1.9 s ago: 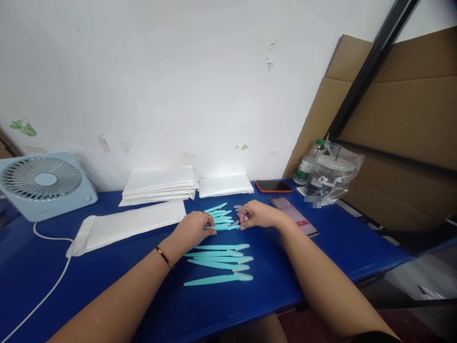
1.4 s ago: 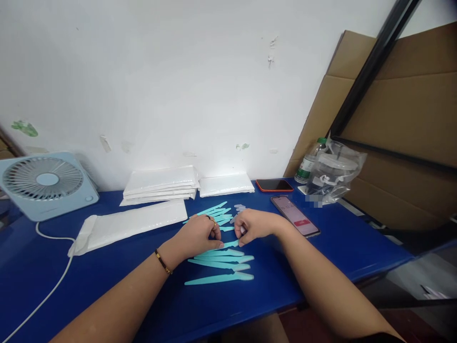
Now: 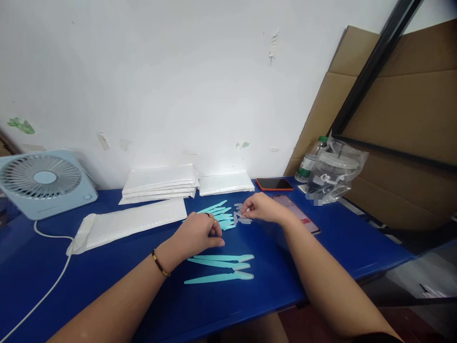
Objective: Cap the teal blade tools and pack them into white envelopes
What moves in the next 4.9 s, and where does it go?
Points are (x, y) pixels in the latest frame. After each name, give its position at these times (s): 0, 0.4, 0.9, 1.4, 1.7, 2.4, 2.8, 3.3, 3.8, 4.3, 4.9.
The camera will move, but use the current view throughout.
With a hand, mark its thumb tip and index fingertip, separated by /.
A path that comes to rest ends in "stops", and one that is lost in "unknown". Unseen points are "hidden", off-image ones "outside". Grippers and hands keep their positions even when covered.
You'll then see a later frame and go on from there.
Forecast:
bunch of teal blade tools: (216, 215) (216, 215) (216, 215) (216, 215) (216, 215) (216, 215) (216, 215) (215, 223) (219, 233) (223, 233) (214, 236)
teal blade tool: (219, 278) (219, 278) (219, 278) (219, 278) (219, 277) (212, 233) (214, 220) hidden hidden hidden hidden
teal blade tool: (218, 264) (218, 264) (219, 264) (218, 228) hidden hidden hidden hidden hidden hidden hidden
teal blade tool: (223, 257) (222, 238) hidden hidden hidden hidden hidden hidden hidden hidden hidden
left hand: (224, 244)/(220, 238) (220, 238)/(217, 241) (224, 257)/(220, 248) (215, 227)/(210, 230) (229, 275)/(224, 256) (221, 227)/(216, 230) (218, 221)/(213, 223) (212, 214)/(211, 206) (219, 226)/(222, 213) (228, 246)/(232, 219) (211, 215)/(209, 217)
right hand: (245, 217)/(244, 216) (242, 239)/(241, 233) (245, 215)/(243, 214) (239, 227)/(243, 228) (244, 210)/(243, 210) (241, 218)/(235, 213) (242, 211)/(238, 207) (244, 201)/(240, 202) (247, 207)/(243, 208) (250, 208)/(240, 209) (243, 211)/(242, 209)

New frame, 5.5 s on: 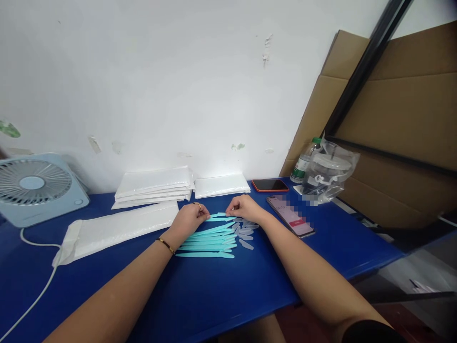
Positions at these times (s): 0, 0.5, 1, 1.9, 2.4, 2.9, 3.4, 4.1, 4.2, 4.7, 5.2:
left hand: (210, 215)/(209, 217) (212, 219)/(213, 221) (206, 218)/(207, 220) (205, 222)/(203, 228) (204, 217)/(201, 224) (207, 227)/(203, 227) (206, 223)/(201, 225) (210, 231)/(208, 229) (211, 235)/(209, 234) (206, 227)/(204, 232) (204, 225)/(202, 231)
right hand: (228, 215)/(228, 213) (241, 219)/(238, 217) (232, 216)/(230, 216) (246, 219)/(245, 216) (232, 217)/(230, 216) (236, 226)/(234, 222) (235, 218)/(231, 220) (249, 219)/(245, 217) (250, 224)/(246, 221) (241, 223)/(238, 222) (238, 222)/(232, 222)

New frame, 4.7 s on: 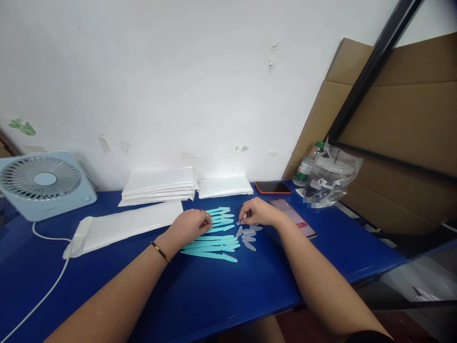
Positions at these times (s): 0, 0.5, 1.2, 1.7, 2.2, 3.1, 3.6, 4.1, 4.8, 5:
left hand: (210, 226)/(208, 231) (208, 225)/(206, 230) (207, 223)/(205, 228) (208, 222)/(206, 228) (209, 229)/(208, 232) (213, 237)/(211, 236) (205, 227)/(207, 231) (215, 232)/(214, 228) (210, 238)/(210, 238) (207, 235)/(209, 238)
right hand: (244, 224)/(241, 222) (241, 222)/(235, 223) (240, 222)/(234, 223) (232, 221)/(227, 223) (241, 232)/(241, 230) (252, 232)/(251, 230) (235, 227)/(235, 226) (242, 229)/(239, 227) (243, 230)/(242, 231) (243, 230)/(243, 231)

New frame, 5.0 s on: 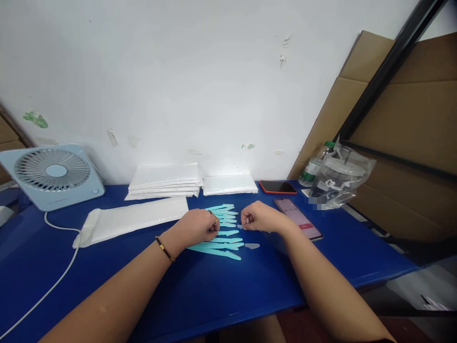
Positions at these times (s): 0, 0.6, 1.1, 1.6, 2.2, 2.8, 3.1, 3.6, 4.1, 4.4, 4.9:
clear plastic blade cap: (252, 246) (252, 246) (252, 245) (237, 226) hidden hidden hidden hidden hidden hidden hidden
left hand: (212, 232)/(213, 234) (209, 222)/(211, 227) (220, 239)/(220, 234) (209, 228)/(213, 231) (222, 249)/(221, 239) (210, 231)/(211, 236) (211, 230)/(211, 234) (215, 227)/(217, 226) (213, 234)/(212, 236) (213, 232)/(213, 233) (220, 248)/(217, 241)
right hand: (247, 228)/(247, 229) (242, 222)/(238, 224) (251, 243)/(248, 236) (243, 229)/(242, 229) (255, 222)/(256, 220) (247, 230)/(241, 232) (245, 231)/(239, 234) (239, 223)/(232, 224) (254, 223)/(253, 221) (238, 237)/(238, 233) (265, 226)/(269, 224)

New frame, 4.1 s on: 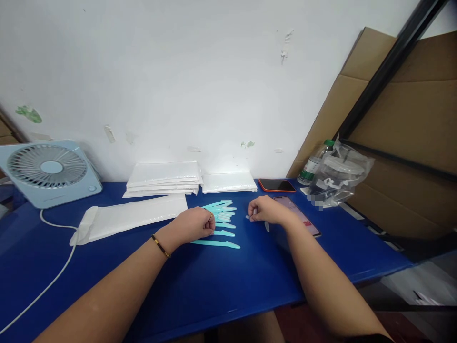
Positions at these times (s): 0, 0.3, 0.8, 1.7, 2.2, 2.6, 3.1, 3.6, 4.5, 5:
bunch of teal blade tools: (221, 214) (221, 214) (221, 214) (215, 217) (223, 223) (215, 225) (195, 215) (204, 215) (218, 242) (221, 203)
left hand: (212, 232)/(211, 234) (212, 230)/(212, 231) (220, 245)/(216, 239) (223, 241)/(221, 226) (217, 230)/(217, 221) (217, 230)/(219, 222) (217, 203)/(214, 196) (217, 209)/(214, 202) (206, 219)/(203, 222) (171, 220)/(174, 199)
right hand: (253, 221)/(252, 219) (237, 235)/(237, 231) (264, 224)/(268, 222) (236, 238)/(231, 228) (232, 231)/(221, 217) (231, 226)/(224, 218) (181, 194)/(191, 199) (198, 202)/(205, 208) (208, 249)/(210, 246) (217, 219)/(218, 217)

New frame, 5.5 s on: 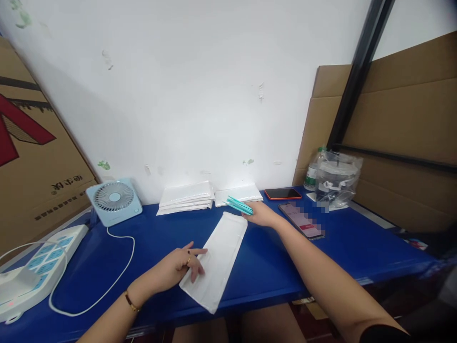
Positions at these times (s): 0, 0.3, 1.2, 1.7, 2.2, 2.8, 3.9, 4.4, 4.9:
white padded envelope: (216, 260) (221, 260) (222, 240) (212, 245) (207, 251) (215, 240) (219, 248) stops
bunch of teal blade tools: (241, 206) (247, 212) (255, 224) (248, 223) (241, 229) (236, 264) (230, 276) hidden hidden
left hand: (191, 263)/(196, 279) (228, 260)/(214, 228) (228, 246)/(232, 218) (227, 236)/(228, 231) (232, 240)/(233, 229) (213, 263)/(233, 240) (225, 291)/(230, 293) (222, 293)/(227, 294) (217, 296)/(224, 294)
right hand: (245, 216)/(244, 215) (258, 217)/(253, 214) (254, 214)/(250, 213) (249, 218)/(239, 199) (241, 208)/(232, 208) (252, 255)/(243, 245) (234, 288)/(230, 291) (228, 271)/(226, 264) (220, 282)/(217, 265)

